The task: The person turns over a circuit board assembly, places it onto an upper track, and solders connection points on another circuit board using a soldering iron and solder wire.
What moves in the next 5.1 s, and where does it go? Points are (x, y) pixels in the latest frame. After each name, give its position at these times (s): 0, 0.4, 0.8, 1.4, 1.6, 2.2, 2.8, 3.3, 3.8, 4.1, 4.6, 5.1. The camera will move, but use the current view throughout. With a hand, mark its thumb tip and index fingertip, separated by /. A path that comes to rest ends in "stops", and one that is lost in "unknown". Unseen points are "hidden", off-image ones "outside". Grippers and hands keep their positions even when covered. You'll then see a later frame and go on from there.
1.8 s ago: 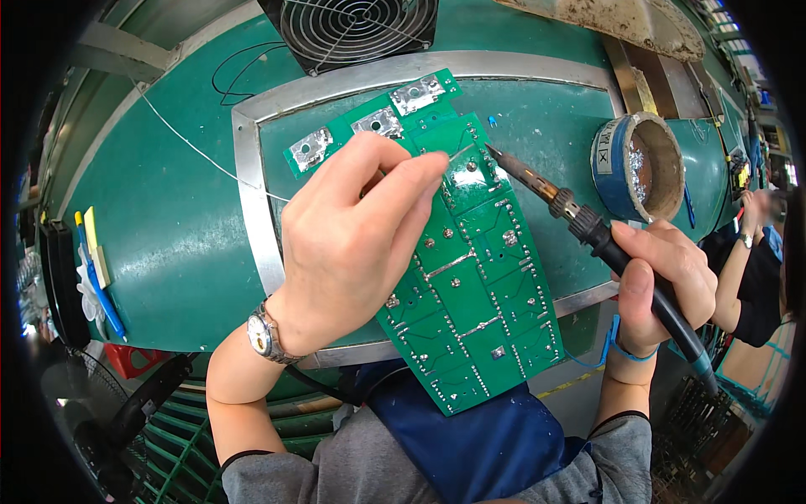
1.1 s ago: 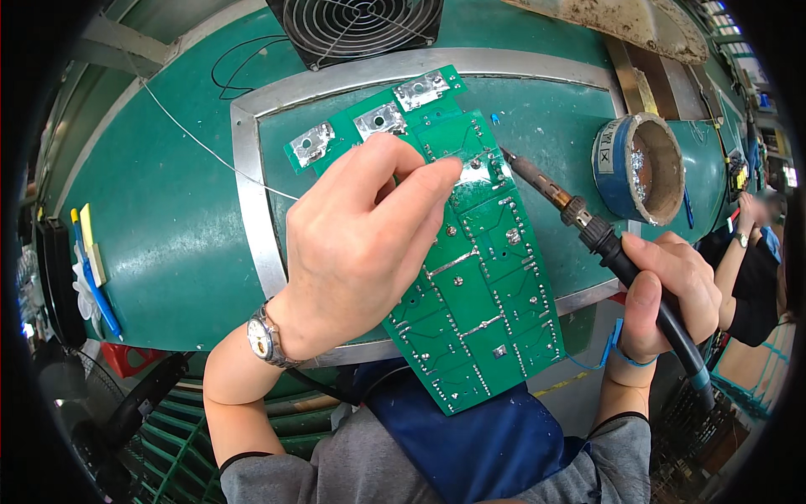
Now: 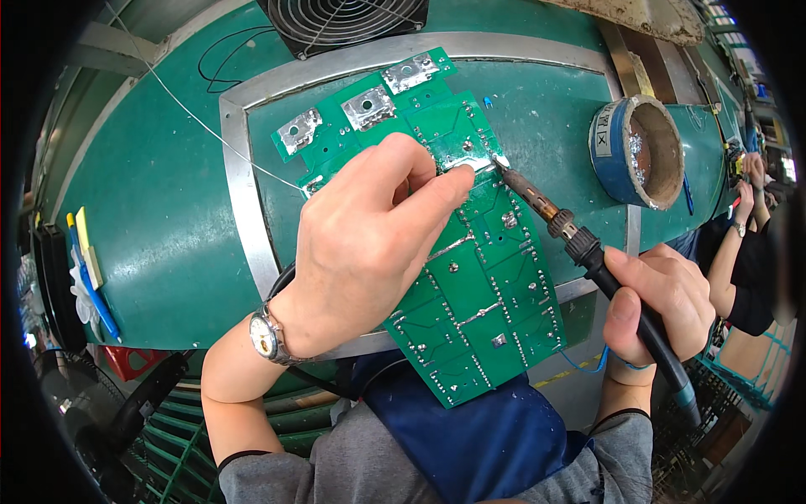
soldering iron: (586, 249) (597, 257) (594, 277) (608, 300) (600, 309) (610, 322) (592, 332) (604, 345) (590, 348) (589, 343) (605, 362) (591, 360)
solder wire: (262, 170) (262, 178) (271, 176) (276, 182) (285, 179) (298, 189) (308, 188) (305, 203) (325, 189) (326, 192) (324, 271) (325, 249)
left hand: (435, 198)/(461, 173) (436, 199)/(461, 174) (446, 218)/(475, 200) (441, 230)/(487, 209) (446, 237)/(491, 220) (447, 255)/(498, 241) (449, 262)/(503, 250) (448, 269)/(498, 254) (453, 280)/(512, 263) (457, 271)/(503, 260) (484, 322)/(512, 311) (486, 301)/(516, 290)
right hand: (614, 278)/(620, 252) (625, 287)/(631, 259) (626, 308)/(631, 277) (627, 338)/(637, 303) (618, 346)/(629, 309) (623, 358)/(634, 327) (600, 373)/(610, 342) (612, 382)/(623, 352) (592, 389)/(604, 360) (590, 383)/(604, 357) (611, 395)/(622, 369) (597, 389)/(609, 369)

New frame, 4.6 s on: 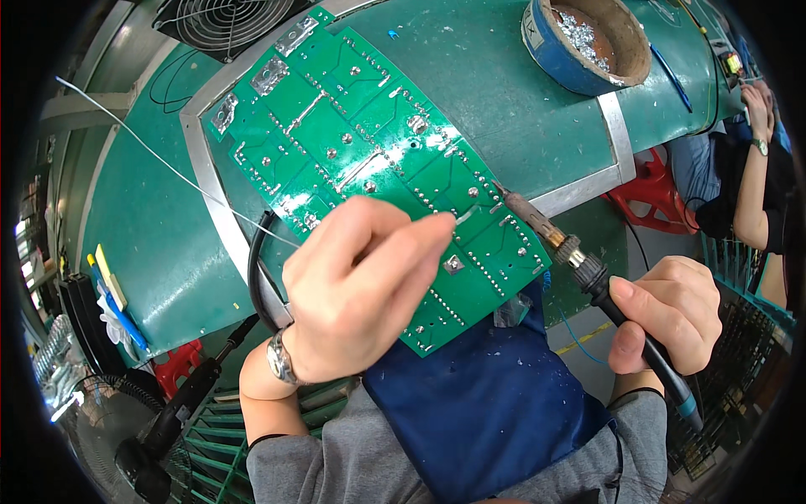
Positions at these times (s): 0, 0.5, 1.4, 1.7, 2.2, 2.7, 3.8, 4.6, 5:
soldering iron: (592, 276) (569, 275) (582, 291) (605, 303) (591, 311) (606, 331) (604, 344) (594, 352) (678, 222)
solder wire: (237, 214) (240, 198) (256, 200) (254, 223) (259, 206) (261, 262) (195, 234) (295, 227) (248, 231)
left hand: (429, 248)/(445, 224) (432, 226)/(452, 202) (438, 235)/(467, 212) (432, 265)/(466, 238) (445, 256)/(488, 235) (464, 331)/(503, 320) (481, 334)/(512, 322) (491, 283)/(518, 267) (425, 284)/(439, 267)
right hand: (611, 323)/(620, 284) (589, 316)/(598, 284) (599, 331)/(607, 300) (620, 339)/(627, 307) (602, 355)/(612, 323) (618, 373)/(625, 343) (613, 385)/(622, 354) (596, 391)/(605, 364) (689, 257)/(691, 223)

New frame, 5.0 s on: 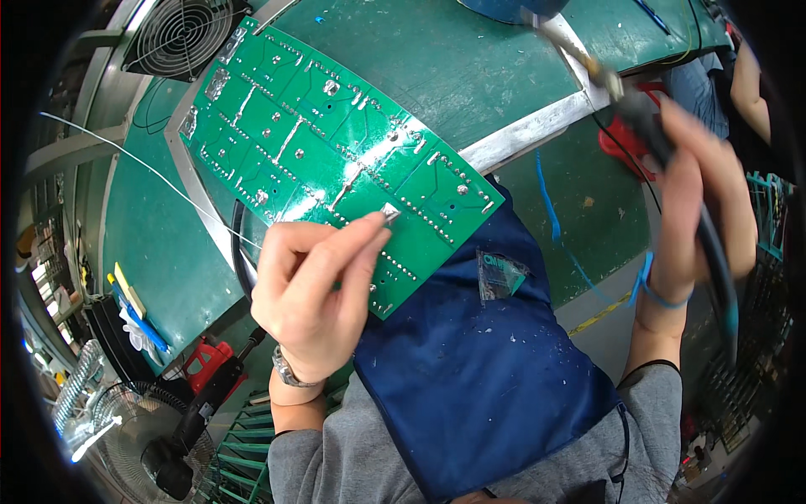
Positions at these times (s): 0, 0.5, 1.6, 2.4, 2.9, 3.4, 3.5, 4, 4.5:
soldering iron: (640, 116) (630, 56) (576, 173) (575, 180) (583, 177) (607, 0) outside (622, 45) (518, 106)
solder wire: (195, 207) (184, 242) (229, 231) (231, 225) (232, 226) (212, 234) (207, 233) (206, 225) (211, 216)
left hand: (368, 240)/(366, 216) (340, 254)/(334, 237) (409, 251)/(413, 229) (412, 255)/(419, 228) (406, 250)/(412, 225) (361, 245)/(348, 217) (354, 240)/(341, 214) (347, 219)/(332, 196) (356, 214)/(346, 187)
right hand: (665, 156)/(659, 116) (667, 82)/(659, 54) (631, 148)/(603, 129) (628, 159)/(603, 141) (641, 155)/(613, 138) (639, 6)/outside (646, 5)/outside (683, 43)/(649, 27) (565, 51)/(541, 70)

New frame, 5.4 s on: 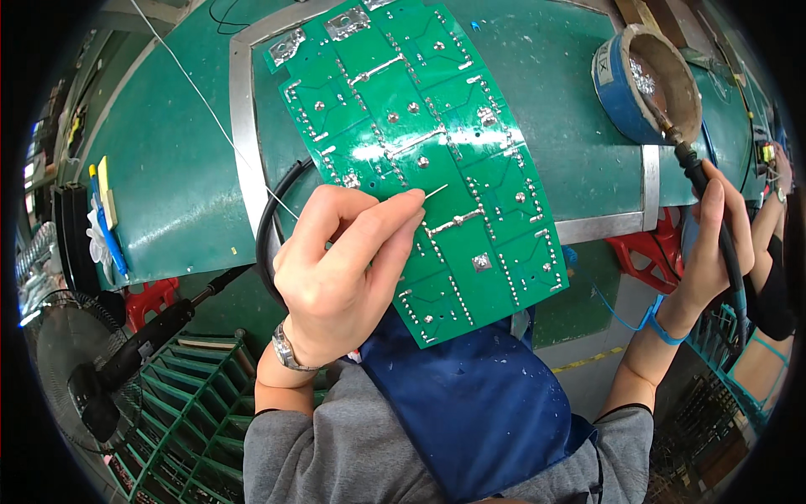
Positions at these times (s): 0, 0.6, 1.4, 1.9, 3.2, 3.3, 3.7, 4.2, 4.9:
soldering iron: (690, 161) (700, 174) (589, 63) (564, 53) (712, 174) (701, 179) (712, 191) (698, 184) (709, 201)
solder wire: (239, 154) (221, 108) (239, 83) (244, 79) (213, 22) (209, 26) (160, 62) hidden hidden
left hand: (405, 220)/(408, 197) (363, 185)/(362, 160) (372, 80)/(375, 62) (376, 83)/(380, 63) (208, 43)/(225, 23) (198, 48)/(212, 28) (203, 31)/(217, 18) (228, 23)/(241, 15) (245, 18)/(256, 13)
right hand: (721, 184)/(717, 162) (736, 214)/(724, 185) (654, 32)/(618, 47) (623, 12)/(595, 38) (736, 204)/(726, 187) (736, 207)/(726, 190) (745, 231)/(735, 206) (729, 220)/(721, 200) (733, 238)/(726, 214)

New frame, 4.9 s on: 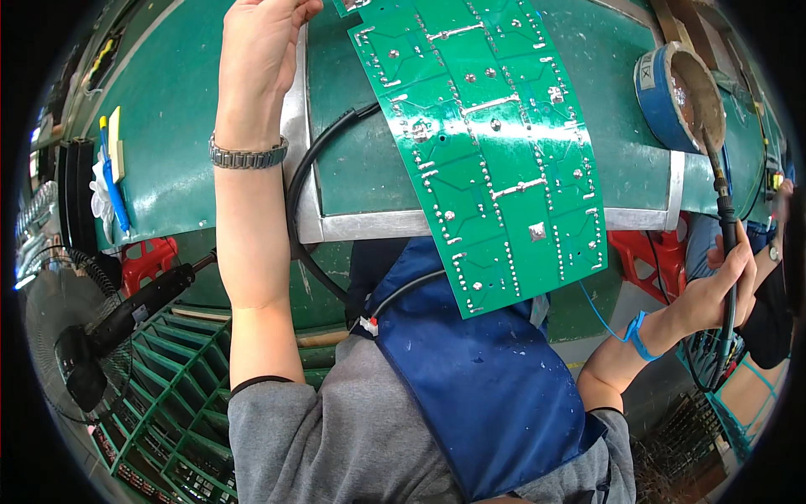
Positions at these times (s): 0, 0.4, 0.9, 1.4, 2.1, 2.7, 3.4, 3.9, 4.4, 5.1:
soldering iron: (725, 209) (722, 225) (728, 217) (693, 285) (610, 309) (708, 269) (724, 189) (685, 215) (602, 166) (597, 165)
solder wire: hidden hidden hidden hidden (321, 210) (316, 207) (270, 130) (270, 69) (276, 101) (282, 98)
left hand: outside outside outside (412, 230)/(418, 196) (438, 300)/(454, 289) (413, 264)/(415, 248) (381, 181)/(373, 163) (401, 165)/(397, 140) (403, 165)/(403, 140) (407, 162)/(407, 135)
right hand: (744, 244)/(739, 223) (739, 264)/(735, 241) (738, 248)/(737, 227) (726, 323)/(724, 283) (659, 324)/(641, 295) (743, 295)/(735, 257) (744, 222)/(741, 201) (744, 242)/(712, 203) (678, 158)/(639, 153) (674, 154)/(633, 151)

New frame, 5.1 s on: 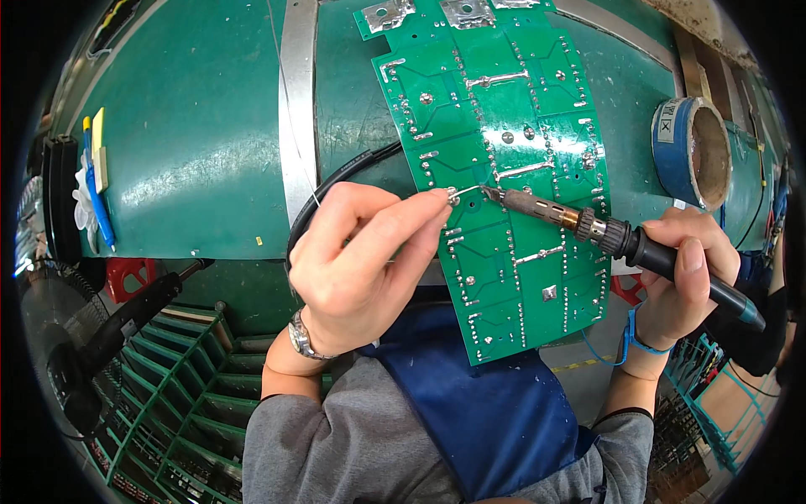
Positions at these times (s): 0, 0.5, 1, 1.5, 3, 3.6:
soldering iron: (617, 238) (730, 237) (725, 254) (715, 255) (676, 284) (748, 236)
solder wire: (306, 174) (249, 170) (240, 169) (224, 180) (139, 277) (139, 277)
green circuit board assembly: (523, 170) (523, 170) (523, 170) (523, 170) (523, 158) (568, 200)
left hand: (427, 214)/(434, 192) (376, 197)/(366, 178) (378, 193)/(366, 174) (378, 190)/(366, 173) outside (307, 173)/(288, 165)
right hand: (692, 246)/(652, 226) (743, 288)/(738, 257) (735, 292)/(736, 270) (733, 297)/(732, 272) (634, 316)/(671, 297) (699, 257)/(730, 265)

